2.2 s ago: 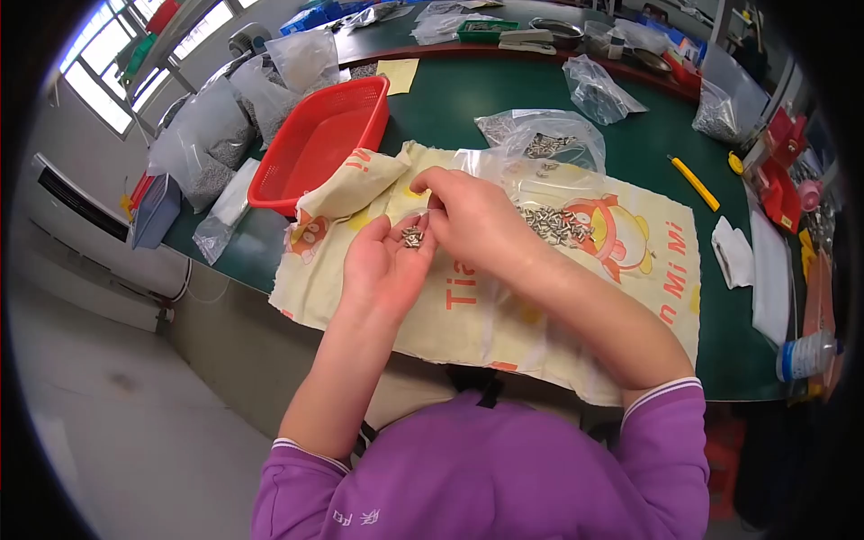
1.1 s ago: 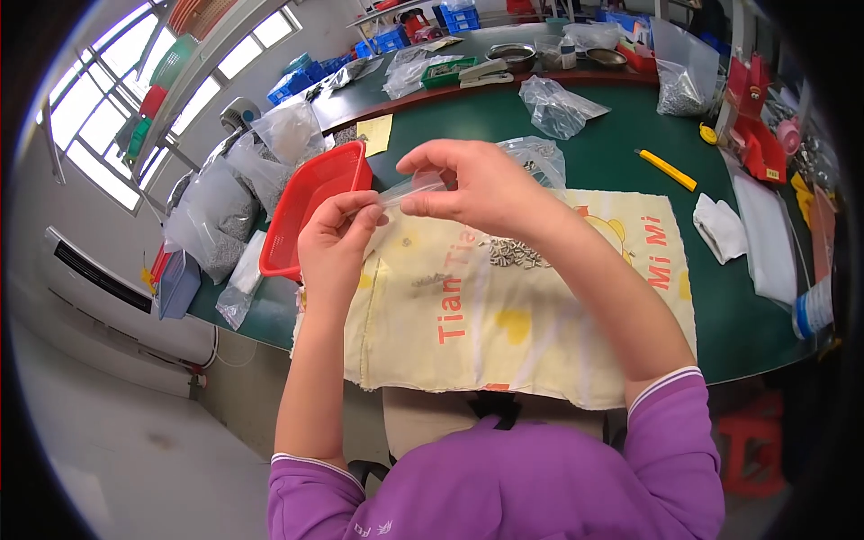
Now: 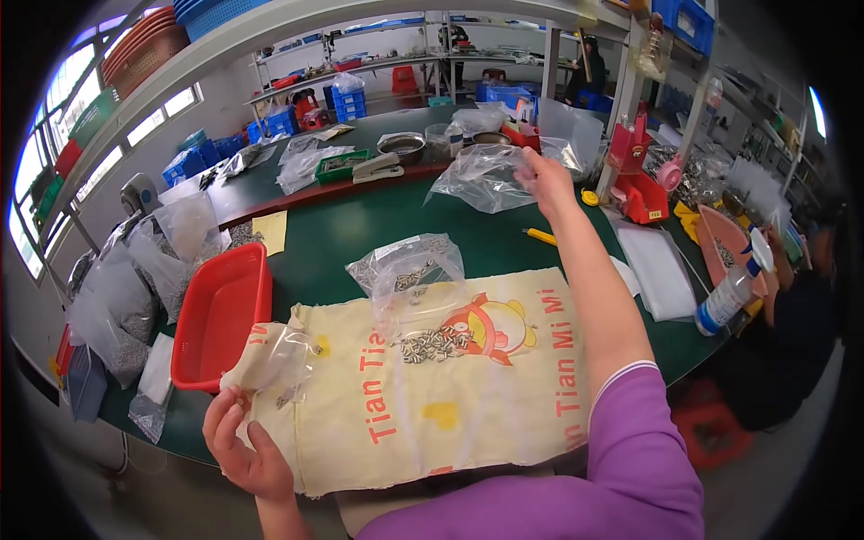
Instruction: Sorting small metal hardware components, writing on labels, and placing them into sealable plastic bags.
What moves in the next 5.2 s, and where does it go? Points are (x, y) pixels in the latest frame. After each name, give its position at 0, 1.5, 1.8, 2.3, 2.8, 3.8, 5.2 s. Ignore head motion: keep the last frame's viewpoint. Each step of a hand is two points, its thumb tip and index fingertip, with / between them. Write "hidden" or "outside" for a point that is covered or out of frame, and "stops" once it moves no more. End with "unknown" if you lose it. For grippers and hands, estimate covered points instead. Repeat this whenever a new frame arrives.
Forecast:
clear plastic bag with printed white label: (486, 178) (527, 226) stops
left hand: (249, 426)/(232, 408) (541, 352)/(559, 312) (517, 472)/(547, 453) (485, 454)/(515, 438) (461, 442)/(501, 425) (509, 451)/(526, 432) (553, 454)/(574, 434)
right hand: (525, 147)/(521, 158) (668, 410)/(666, 404) (638, 389)/(635, 381) (706, 367)/(704, 363) (698, 337)/(698, 332) (670, 333)/(681, 323) (598, 385)/(599, 373)

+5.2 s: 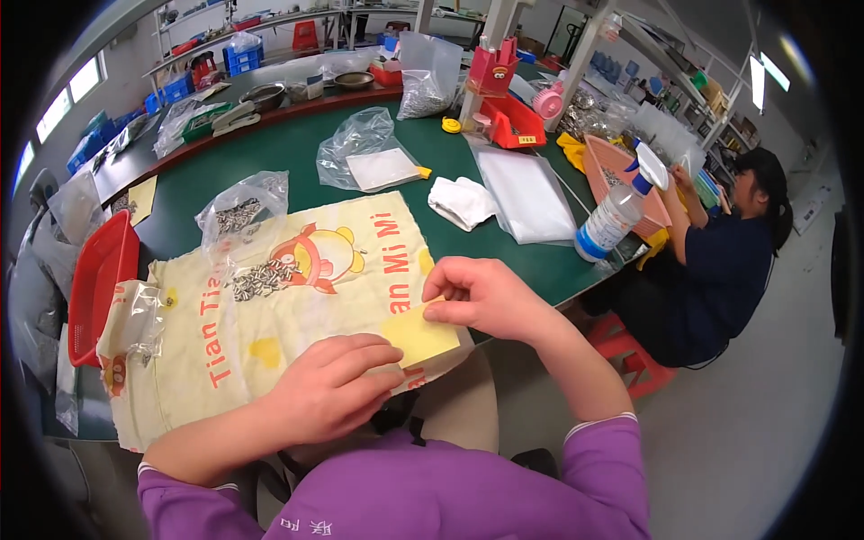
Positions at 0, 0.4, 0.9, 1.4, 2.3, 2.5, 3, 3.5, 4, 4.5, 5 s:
clear plastic bag with printed white label: (365, 154) (365, 154) (365, 154) (365, 154) (365, 154) (365, 154) (365, 154) (399, 104) (368, 207) (361, 202) (353, 203)
yellow sticky note: (420, 335) (403, 318) (411, 321) (410, 318) (413, 314) (409, 317) stops
white pen with orange tip: hidden hidden hidden (438, 127) (416, 245) (428, 260) (377, 223) (483, 128) (466, 261) (395, 228) (408, 241)
left hand: (385, 396)/(401, 372) (408, 401)/(416, 341) (407, 398)/(425, 346) (406, 395)/(423, 341) (412, 392)/(427, 338) (412, 394)/(424, 341) (412, 390)/(425, 335) (408, 394)/(422, 340) (406, 393)/(419, 338) (406, 398)/(419, 343) (403, 401)/(418, 345)
right hand: (433, 315)/(436, 302) (462, 124)/(467, 102) (483, 40)/(495, 26) (447, 89)/(422, 78) (416, 249)/(400, 226) (404, 272)/(408, 278) (385, 226)/(370, 215) (452, 114)/(442, 111) (460, 227)/(439, 228) (404, 187)/(367, 212) (399, 208)/(374, 245)

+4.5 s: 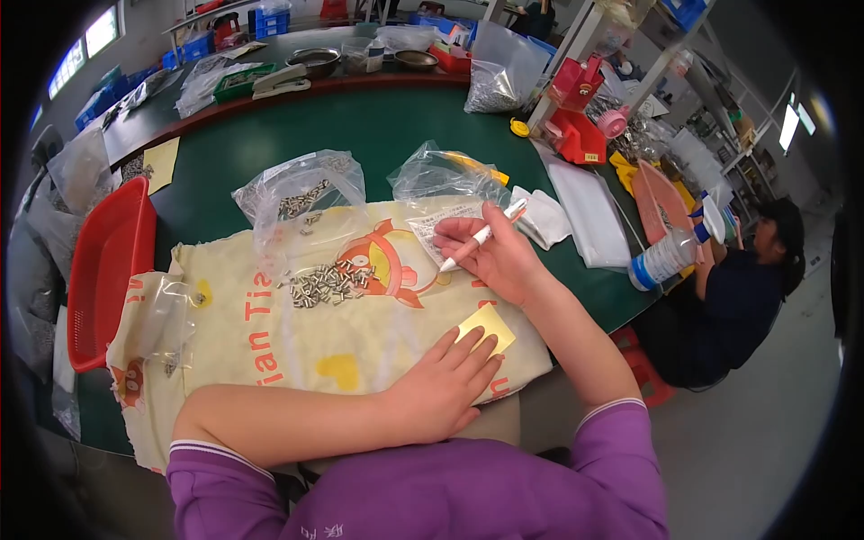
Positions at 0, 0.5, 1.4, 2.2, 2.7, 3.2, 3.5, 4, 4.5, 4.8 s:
white pen with orange tip: (482, 236) (492, 251) (540, 305) (547, 306) (548, 304) (539, 301) (534, 304) (513, 337) (517, 343) (554, 343)
left hand: (474, 410)/(494, 357) (470, 413)/(492, 359) (481, 420)/(489, 355) (467, 416)/(490, 362) (463, 405)/(488, 360) (460, 402)/(483, 360) (461, 400)/(481, 364) (463, 399)/(483, 362) (472, 423)/(486, 397) (475, 417)/(481, 362)
right hand: (498, 194)/(451, 213) (489, 216)/(450, 248) (486, 306)/(482, 303) (487, 308)/(494, 308) (486, 313)/(504, 312) (479, 314)/(500, 313) (469, 320)/(494, 324) (491, 312)/(482, 291) (513, 327)/(512, 321) (519, 325)/(515, 311)

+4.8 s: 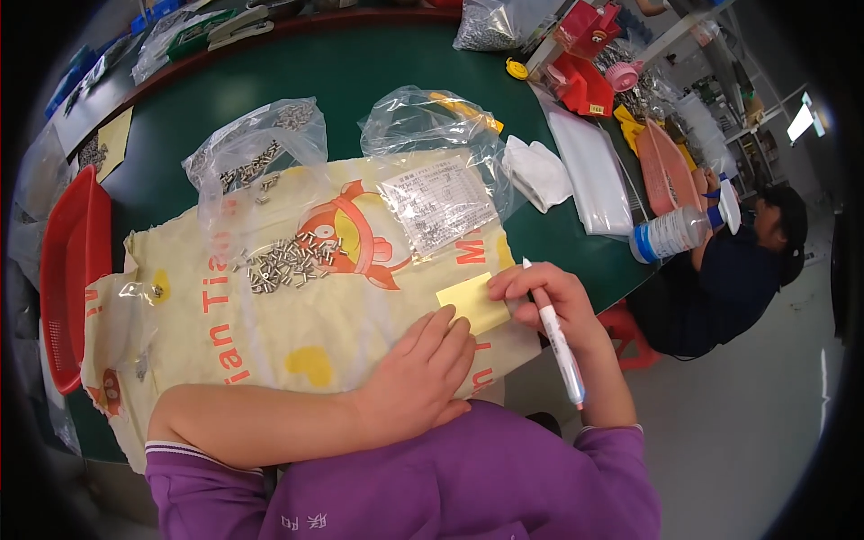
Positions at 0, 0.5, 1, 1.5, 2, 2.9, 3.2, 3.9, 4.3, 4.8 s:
yellow sticky note: (473, 302) (457, 304) (456, 306) (454, 308) (453, 307) hidden hidden hidden hidden (454, 306)
white pen with orange tip: (553, 333) (531, 288) (530, 295) (529, 294) (530, 290) stops
right hand: (515, 310)/(511, 291) (457, 295)/(467, 294) (457, 295)/(469, 298) (456, 298)/(467, 299) (457, 299)/(468, 302) (460, 296)/(473, 300) (460, 295)/(472, 299) (464, 291)/(477, 298) stops

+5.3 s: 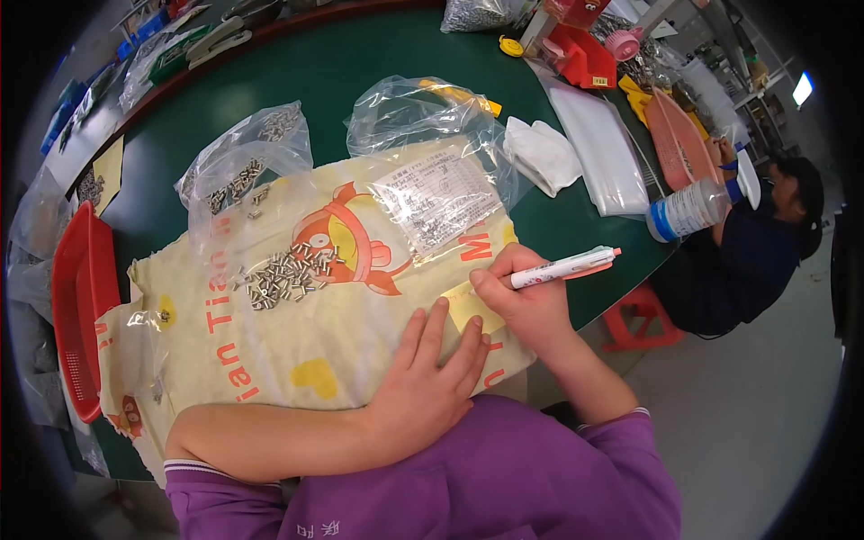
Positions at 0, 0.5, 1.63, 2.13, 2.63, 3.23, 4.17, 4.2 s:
white pen with orange tip: (553, 270) (548, 272) (550, 272) (551, 270) (551, 267) (548, 267) (554, 309) (561, 311)
right hand: (474, 278)/(494, 290) (471, 280)/(491, 290) (475, 273)/(496, 287) (477, 271)/(497, 285) (478, 269)/(498, 283) (480, 269)/(501, 284) (516, 275)/(522, 255) (522, 273)/(523, 254)

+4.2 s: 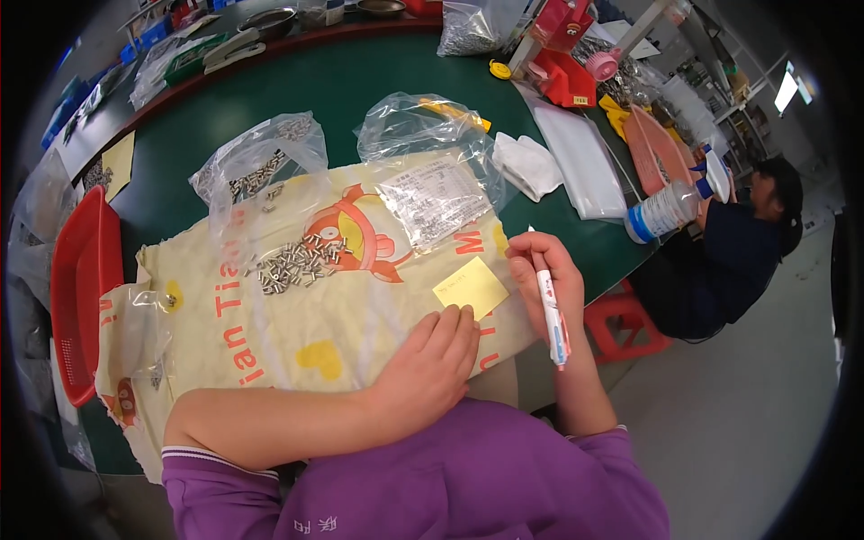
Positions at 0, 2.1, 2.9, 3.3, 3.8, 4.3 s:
white pen with orange tip: (547, 298) (534, 282) stops
right hand: (510, 265)/(510, 248) (470, 283)/(492, 292) stops

